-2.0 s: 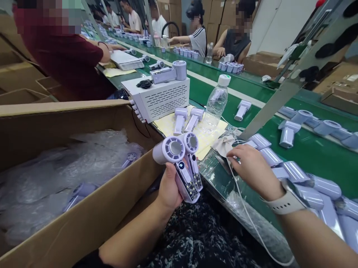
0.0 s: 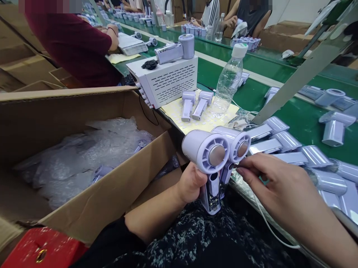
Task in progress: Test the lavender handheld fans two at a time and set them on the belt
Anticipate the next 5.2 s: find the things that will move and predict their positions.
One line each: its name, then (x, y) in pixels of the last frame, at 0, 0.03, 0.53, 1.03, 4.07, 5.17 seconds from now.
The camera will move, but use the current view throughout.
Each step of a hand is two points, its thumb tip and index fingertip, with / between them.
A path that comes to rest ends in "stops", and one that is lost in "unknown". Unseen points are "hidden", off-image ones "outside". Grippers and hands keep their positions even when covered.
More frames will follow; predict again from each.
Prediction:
lavender handheld fan: (209, 168) (209, 168) (205, 166) (202, 163) (280, 167) (281, 159)
lavender handheld fan: (230, 158) (231, 158) (229, 165) (223, 162) hidden hidden
lavender handheld fan: (335, 128) (335, 128) (335, 128) (335, 128) outside outside
white charging cable: (268, 226) (269, 226) (269, 223) (269, 227) outside outside
left hand: (198, 173)/(218, 178) (201, 174)/(218, 178) (189, 155)/(214, 174) (187, 150)/(210, 169) (289, 163)/(289, 172) (278, 143)/(282, 162)
right hand: (244, 166)/(240, 177) (245, 166)/(240, 178) (235, 168)/(237, 180) (233, 164)/(231, 167) outside (303, 207)/(282, 218)

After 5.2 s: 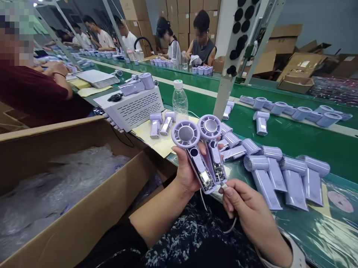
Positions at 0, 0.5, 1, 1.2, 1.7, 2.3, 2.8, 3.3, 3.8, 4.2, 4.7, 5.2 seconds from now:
lavender handheld fan: (194, 154) (187, 155) (148, 138) (150, 151) (165, 167) (182, 175) (186, 189) (206, 171) (242, 159) (233, 164) (234, 171) (226, 171)
lavender handheld fan: (213, 147) (206, 146) (164, 131) (166, 149) (180, 165) (198, 179) (203, 194) (249, 192) (302, 190) (281, 186) (271, 185) (266, 190)
white charging cable: (225, 231) (218, 228) (220, 222) stops
white wiping cloth: hidden hidden (189, 133) (189, 133) (196, 139) (208, 149) (193, 163) hidden hidden hidden hidden hidden
left hand: (177, 145)/(204, 157) (167, 150)/(199, 158) (129, 135)/(160, 140) (132, 147)/(159, 159) (150, 156)/(175, 172) (168, 160)/(192, 187) (185, 161)/(198, 193) (204, 188)/(213, 182) (247, 172)/(243, 160) (247, 185)/(236, 168) (247, 192)/(241, 174) (237, 179)/(231, 170)
right hand: (223, 185)/(221, 200) (218, 182)/(219, 201) (226, 173)/(224, 179) (217, 143)/(214, 143) (209, 134)/(208, 139) (213, 138)/(208, 149) (185, 161)/(184, 159) unknown

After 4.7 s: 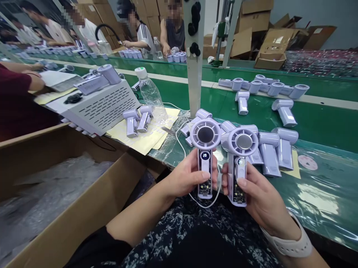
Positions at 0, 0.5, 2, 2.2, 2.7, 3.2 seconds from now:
lavender handheld fan: (205, 155) (200, 157) (215, 157) (210, 164) (220, 162) (220, 165)
lavender handheld fan: (240, 161) (238, 167) (248, 165) (247, 172) (258, 171) (251, 171)
left hand: (215, 173)/(213, 156) (208, 162)/(206, 154) (217, 162)/(217, 153) (215, 159)/(222, 161) (219, 163)/(213, 153) (217, 166)/(208, 159)
right hand: (235, 173)/(227, 164) (233, 171)/(226, 166) (257, 157)/(241, 158) (251, 157)/(240, 173) (268, 158)/(250, 157) (253, 157)/(243, 155)

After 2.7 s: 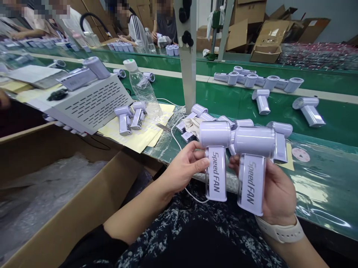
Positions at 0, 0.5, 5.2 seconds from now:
left hand: (214, 160)/(208, 150) (212, 162)/(203, 155) (209, 164)/(221, 151)
right hand: (263, 153)/(246, 152) (248, 152)/(238, 150) unknown

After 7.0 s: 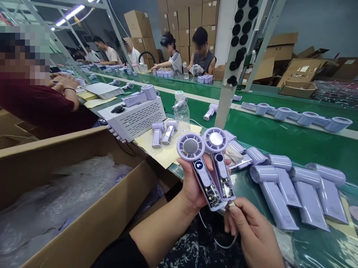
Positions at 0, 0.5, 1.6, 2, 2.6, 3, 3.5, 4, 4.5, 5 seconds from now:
lavender handheld fan: (199, 167) (206, 176) (229, 175) (229, 172) (229, 175) (232, 183) (230, 177) (234, 182) (261, 200) (249, 197)
lavender handheld fan: (219, 160) (224, 165) (284, 197) (276, 196) (274, 203) (273, 204) (280, 206) (279, 209) (308, 224) (300, 225)
white charging cable: (219, 244) (225, 252) (242, 240) stops
left hand: (181, 158)/(209, 172) (184, 170)/(215, 179) (242, 200)/(239, 175) (243, 196)/(234, 173) (242, 189)/(233, 175) (244, 197)/(238, 182) (244, 189)/(233, 178) (250, 194)/(233, 178) (263, 204)/(251, 186) (249, 195)/(255, 192)
right hand: (229, 204)/(225, 222) (232, 199)/(230, 222) (280, 211)/(266, 195) (272, 210)/(261, 194) (270, 208)/(256, 201) (273, 208)/(258, 204) (279, 212)/(262, 207) (290, 208)/(265, 204) (319, 218)/(291, 210) (307, 208)/(287, 216)

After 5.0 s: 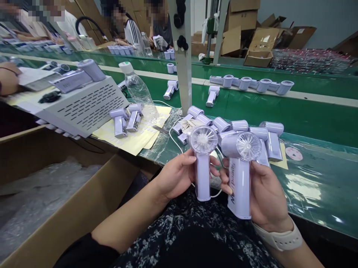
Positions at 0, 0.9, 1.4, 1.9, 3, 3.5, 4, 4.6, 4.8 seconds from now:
lavender handheld fan: (203, 159) (216, 163) (195, 159) (158, 152) (221, 167) (210, 167) (114, 221) (103, 206) (114, 188)
lavender handheld fan: (241, 170) (257, 174) (288, 184) (325, 195) (223, 203) (269, 190) hidden hidden hidden
clear plastic water bottle: (138, 91) (138, 91) (138, 91) (138, 91) (138, 91) (138, 91) (138, 91) (150, 107) (159, 182)
left hand: (200, 157)/(209, 154) (211, 176)/(206, 160) unknown
right hand: (247, 155)/(232, 165) (236, 180)/(241, 156) unknown

